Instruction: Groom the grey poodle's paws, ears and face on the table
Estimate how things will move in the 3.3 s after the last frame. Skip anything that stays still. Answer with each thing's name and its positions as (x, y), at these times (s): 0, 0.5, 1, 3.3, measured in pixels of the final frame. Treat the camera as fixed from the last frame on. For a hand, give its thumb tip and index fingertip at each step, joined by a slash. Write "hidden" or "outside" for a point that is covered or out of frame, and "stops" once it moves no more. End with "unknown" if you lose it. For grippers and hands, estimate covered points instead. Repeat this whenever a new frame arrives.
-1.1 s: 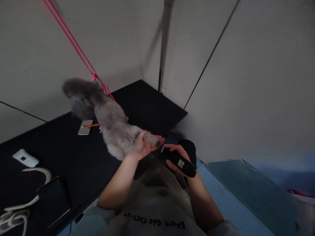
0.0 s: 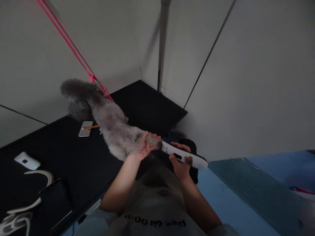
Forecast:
black and white hair clipper: (184, 155) (179, 144) (177, 168) (150, 167)
left hand: (148, 133)/(154, 135) (146, 133)/(150, 134) (146, 132)/(152, 135) (124, 138)/(128, 146)
right hand: (172, 153)/(180, 149) (177, 144)/(175, 141) (162, 164)/(166, 155) (153, 153)/(141, 158)

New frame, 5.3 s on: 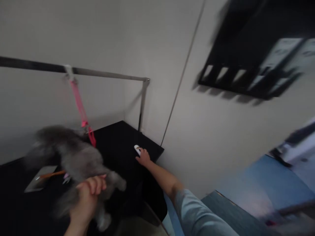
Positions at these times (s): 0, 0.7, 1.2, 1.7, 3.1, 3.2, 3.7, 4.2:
grey poodle: (79, 161) (82, 165) (98, 164) (91, 168) (96, 160) (95, 160) (96, 158) (98, 156)
white hair clipper with blue light: outside outside outside hidden (105, 215) (104, 213) (104, 210) (103, 206)
left hand: (82, 184)/(93, 198) (75, 217)/(86, 189) (22, 199)/(24, 200) unknown
right hand: (136, 159)/(139, 150) (110, 188)/(111, 181) (117, 186)/(118, 184) (116, 183)/(116, 177) (108, 207)/(103, 207) (107, 205)/(102, 205) (107, 202)/(101, 202) (107, 199)/(102, 200)

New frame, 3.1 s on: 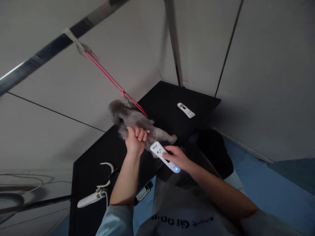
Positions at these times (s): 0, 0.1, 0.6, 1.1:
white hair clipper with blue light: (165, 157) (164, 156) (162, 154) (160, 151)

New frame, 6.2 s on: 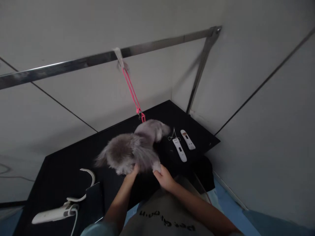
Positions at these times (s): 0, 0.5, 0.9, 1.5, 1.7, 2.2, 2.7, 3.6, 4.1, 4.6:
grey poodle: (138, 143) (130, 138) (134, 129) (129, 113) (122, 110) (119, 111) (115, 111) (119, 112) (121, 113) (122, 112)
white hair clipper with blue light: (180, 149) (180, 149) (180, 147) (161, 164) (152, 150) (151, 147) (149, 143) (148, 143) (148, 139) (148, 138)
right hand: (154, 168)/(152, 164) (149, 175)/(151, 181) (175, 152)/(178, 148) (152, 158)/(153, 156) (146, 151)/(147, 145) (143, 144)/(140, 141) (143, 144)/(140, 138) (142, 144)/(139, 137) (142, 140)/(144, 133) (141, 140)/(144, 133)

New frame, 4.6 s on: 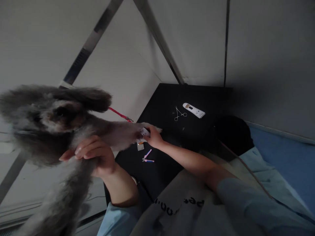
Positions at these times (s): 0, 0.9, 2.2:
right hand: (145, 137)/(145, 129) (146, 137)/(146, 129) (154, 133)/(149, 128)

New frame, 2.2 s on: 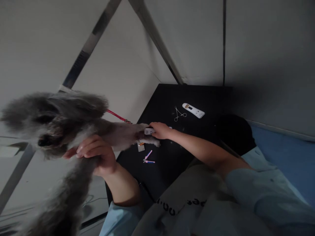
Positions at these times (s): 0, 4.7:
grey poodle: (85, 131) (81, 140)
white hair clipper with blue light: (150, 132) (160, 149)
left hand: (66, 156)/(99, 140) (68, 131)/(69, 137)
right hand: (154, 134)/(149, 129) (154, 143)/(153, 141)

